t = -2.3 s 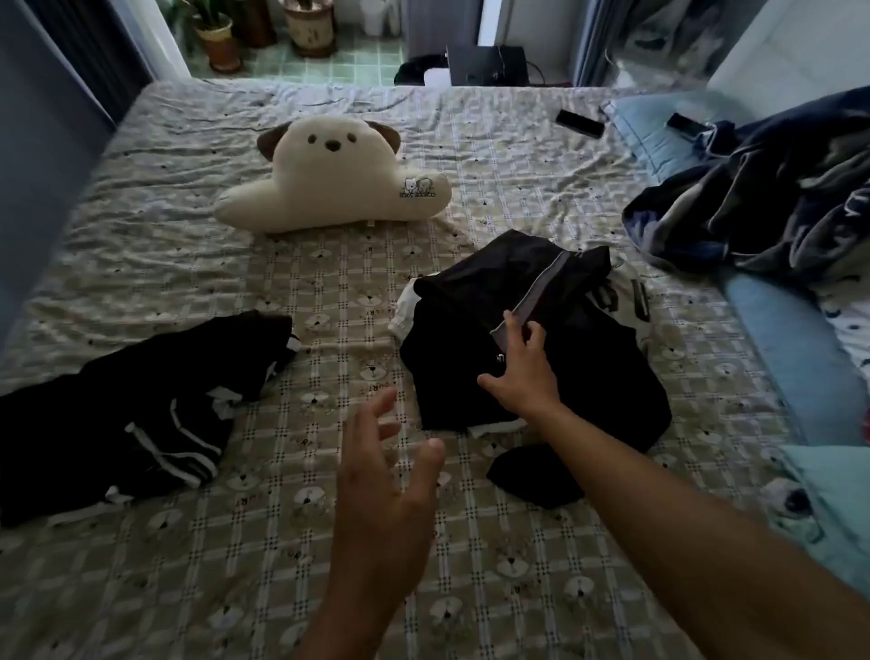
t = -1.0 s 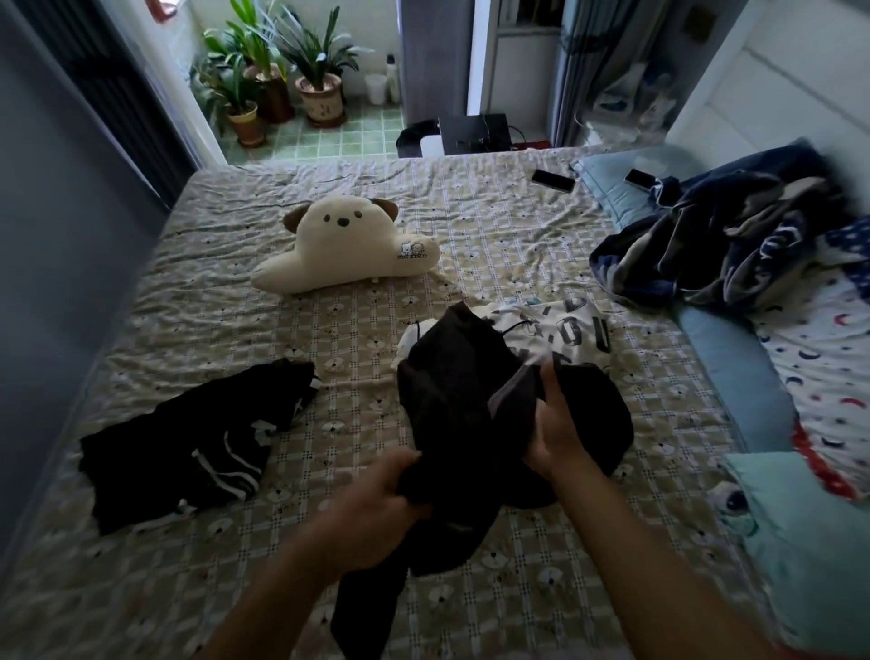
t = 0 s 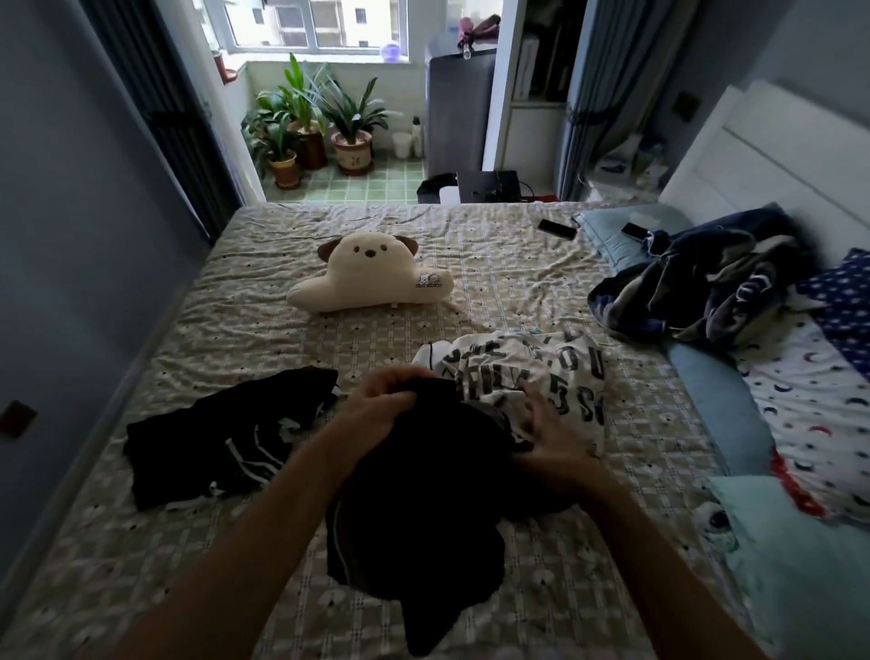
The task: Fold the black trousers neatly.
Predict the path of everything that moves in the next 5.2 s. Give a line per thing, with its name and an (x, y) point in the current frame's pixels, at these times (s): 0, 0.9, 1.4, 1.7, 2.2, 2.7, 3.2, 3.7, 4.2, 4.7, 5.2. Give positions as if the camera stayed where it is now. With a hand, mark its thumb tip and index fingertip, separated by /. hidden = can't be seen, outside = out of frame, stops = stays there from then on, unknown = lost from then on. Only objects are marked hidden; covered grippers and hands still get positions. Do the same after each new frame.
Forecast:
black trousers with grey side stripe: (424, 490) (357, 448) (326, 435) (310, 443) (391, 432) (434, 403) (390, 351) (435, 370) (388, 445) (384, 441) (353, 465)
left hand: (431, 403)/(447, 396) (339, 353)/(338, 314) (220, 316)/(259, 280) (173, 228)/(264, 218) (279, 250)/(324, 222) (364, 298)/(350, 314) (317, 69)/outside (263, 180)/(261, 194) (406, 175)/(343, 221) (382, 248)/(324, 270) (349, 293)/(318, 298)
right hand: (483, 439)/(504, 385) (369, 469)/(351, 426) (397, 389)/(381, 367) (354, 379)/(338, 361) (380, 200)/(360, 140) (490, 120)/(489, 82) outside (655, 21)/(627, 84) (416, 179)/(421, 260) (577, 270)/(526, 280) (539, 220)/(541, 237)

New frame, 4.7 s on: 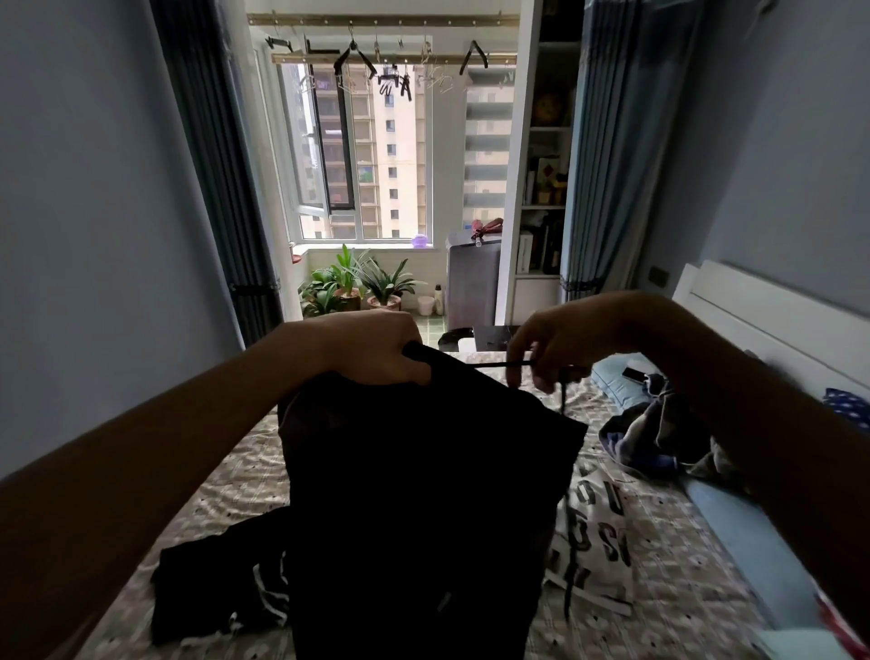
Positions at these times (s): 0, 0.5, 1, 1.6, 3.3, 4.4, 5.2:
black trousers with grey side stripe: (424, 504) (400, 520) (416, 525) (445, 474) (478, 334) outside outside
left hand: (433, 367)/(402, 378) (419, 386)/(396, 394) (427, 379)/(401, 389) (412, 307)/(407, 317) (271, 269)/(272, 261) outside outside
right hand: (539, 380)/(512, 387) (513, 353)/(518, 363) (504, 399)/(473, 393) (472, 318)/(483, 317) (619, 342)/(626, 348) outside outside

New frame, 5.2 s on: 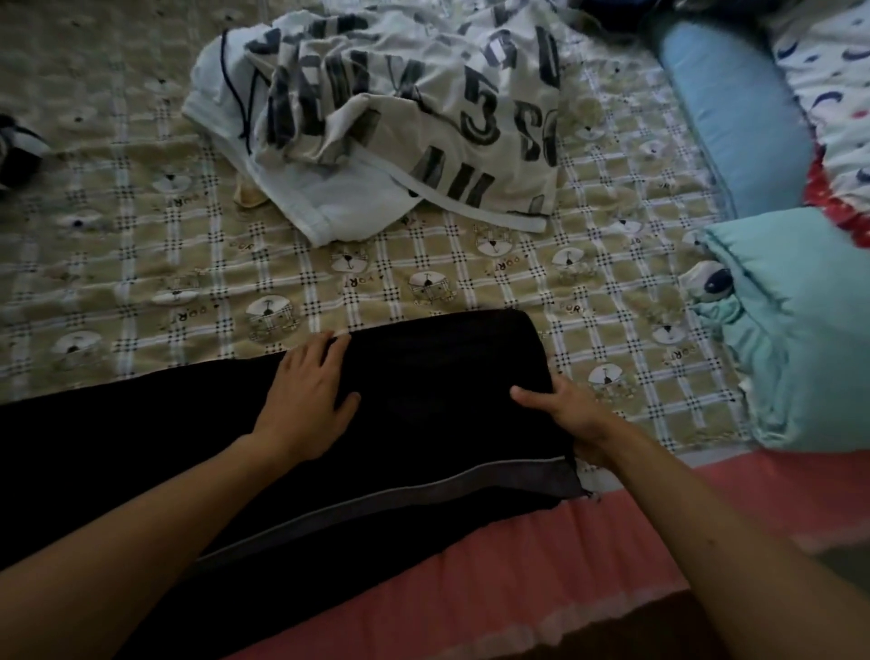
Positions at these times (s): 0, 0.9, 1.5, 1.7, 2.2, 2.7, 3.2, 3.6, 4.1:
black trousers with grey side stripe: (272, 483) (59, 555) (73, 538) (76, 539) (70, 544) (112, 532) (12, 590) outside (27, 565)
left hand: (362, 388)/(346, 330) (306, 341)/(340, 350) (80, 478)/(59, 451) (52, 475)/outside (147, 482)/(120, 417) (159, 507)/(115, 448) (52, 445)/(102, 419) outside (7, 538)/outside
right hand: (507, 393)/(501, 380) (329, 500)/(325, 385) (283, 500)/(293, 431) (268, 495)/(290, 433) (263, 423)/(285, 362) (304, 434)/(344, 400) (20, 484)/(13, 370) outside (41, 537)/(57, 455)

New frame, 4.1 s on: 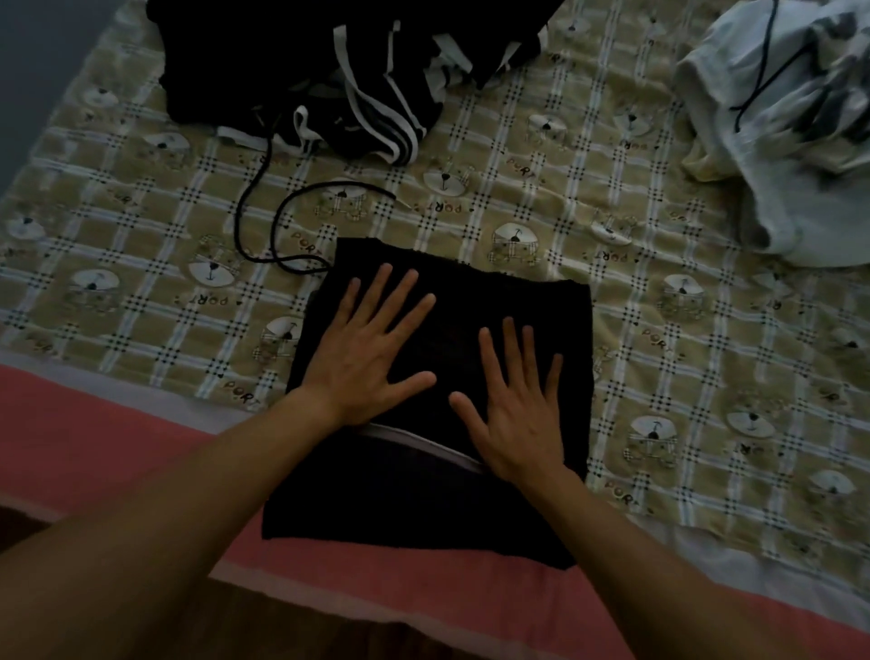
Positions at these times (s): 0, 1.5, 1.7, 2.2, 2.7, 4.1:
black trousers with grey side stripe: (438, 406) (339, 383) (340, 389) (340, 389) (391, 417) outside
left hand: (434, 375)/(426, 295) (333, 277)/(296, 246) (379, 315)/(396, 260) (374, 307)/(378, 255) (370, 410)/(325, 300) (838, 479)/(825, 436)
right hand: (457, 390)/(492, 328) (252, 430)/(268, 389) (304, 442)/(331, 377) (298, 503)/(345, 431) (434, 418)/(447, 339) outside

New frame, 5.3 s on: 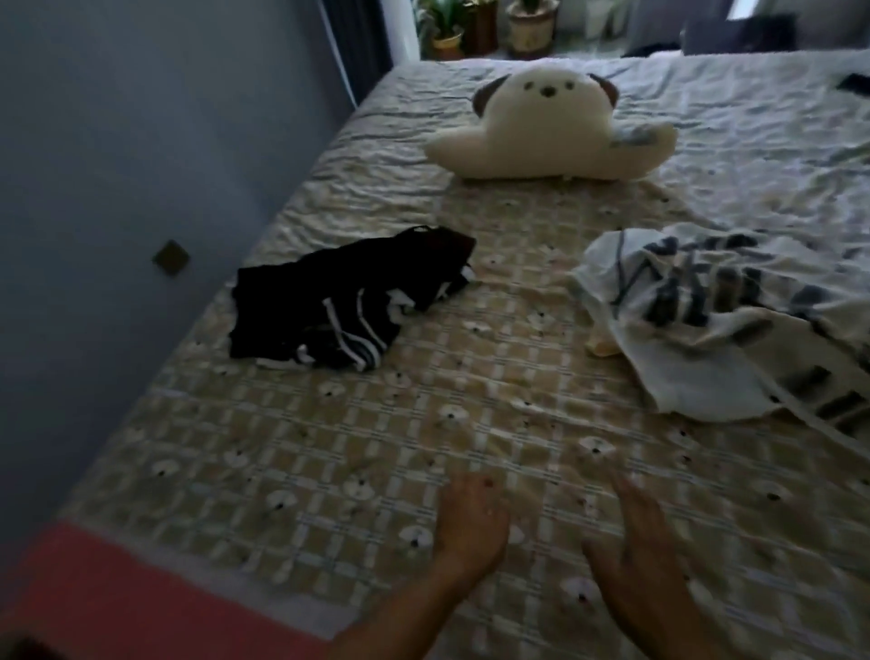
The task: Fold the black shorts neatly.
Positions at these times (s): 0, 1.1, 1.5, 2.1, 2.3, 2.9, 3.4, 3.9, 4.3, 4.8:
black shorts with brown waistband: (333, 282) (342, 300) (297, 348) hidden hidden hidden hidden hidden hidden hidden
left hand: (500, 493)/(492, 480) (370, 284)/(349, 270) outside unknown
right hand: (582, 543)/(606, 470) (399, 377)/(472, 303) (311, 289)/(319, 184) unknown

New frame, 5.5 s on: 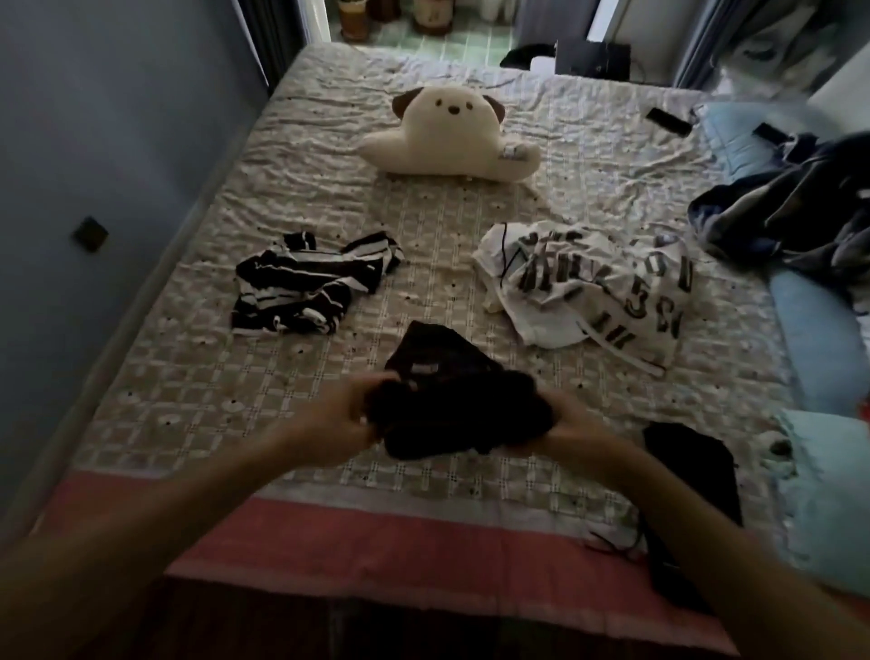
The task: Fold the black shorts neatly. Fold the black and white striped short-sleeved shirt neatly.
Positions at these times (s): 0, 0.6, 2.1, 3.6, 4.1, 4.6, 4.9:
black shorts with brown waistband: (449, 395) (439, 476) (204, 470) (148, 460) (148, 460) (148, 460) hidden
black and white striped shirt: (310, 282) (310, 282) (310, 282) (389, 416) (553, 298) (583, 109) (522, 86)
left hand: (396, 424)/(414, 409) (406, 444)/(407, 430) (235, 455)/(226, 420) (352, 355)/(375, 344) (590, 334)/(499, 207) unknown
right hand: (509, 451)/(494, 412) (462, 443)/(469, 422) (278, 423)/(294, 391) (392, 390)/(394, 334) (546, 100)/(554, 50) unknown

